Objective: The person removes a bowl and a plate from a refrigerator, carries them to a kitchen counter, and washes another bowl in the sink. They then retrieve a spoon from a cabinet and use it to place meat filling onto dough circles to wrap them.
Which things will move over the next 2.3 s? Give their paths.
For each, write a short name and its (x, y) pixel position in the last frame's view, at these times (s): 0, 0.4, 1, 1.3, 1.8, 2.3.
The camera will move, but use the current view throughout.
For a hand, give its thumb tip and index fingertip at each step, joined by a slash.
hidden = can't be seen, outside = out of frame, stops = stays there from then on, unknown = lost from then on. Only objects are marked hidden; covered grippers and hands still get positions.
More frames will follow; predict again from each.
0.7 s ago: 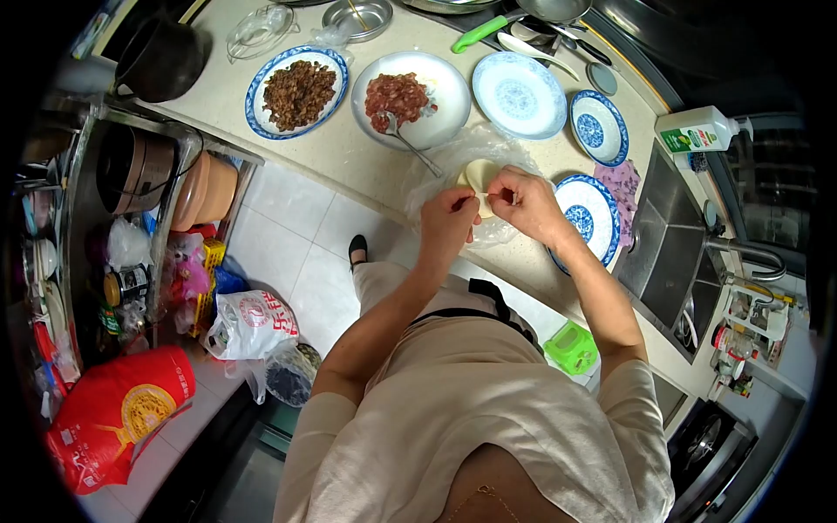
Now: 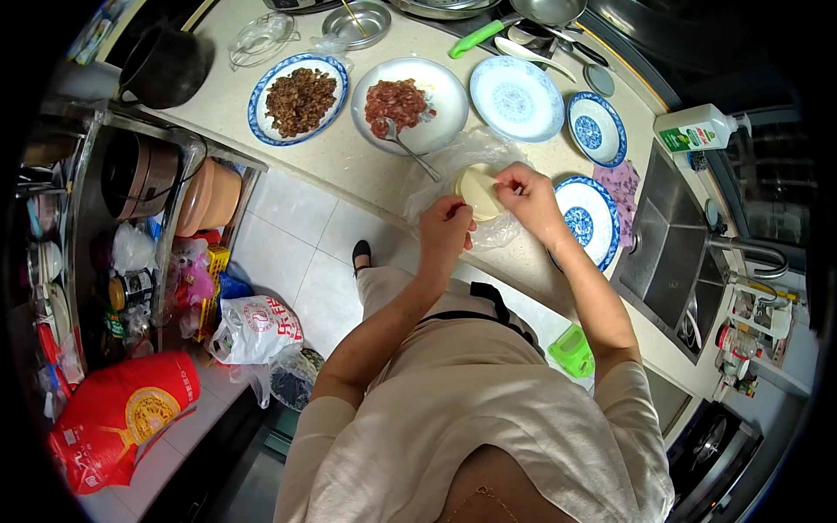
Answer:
round dough wrapper: (487, 187) (540, 162) (405, 196) (322, 176) (318, 144) (330, 129)
metal spoon: (409, 150) (409, 150) (409, 150) (398, 143) (399, 125) (351, 130)
left hand: (466, 210)/(472, 206) (462, 210)/(467, 210) (378, 183)/(412, 171) (307, 169)/(328, 155) (310, 133)/(326, 129) (326, 112)/(348, 111)
right hand: (499, 187)/(496, 182) (563, 157)/(559, 151) (443, 222)/(438, 189) (421, 175)/(417, 165) (430, 120)/(423, 126) (362, 157)/(371, 157)

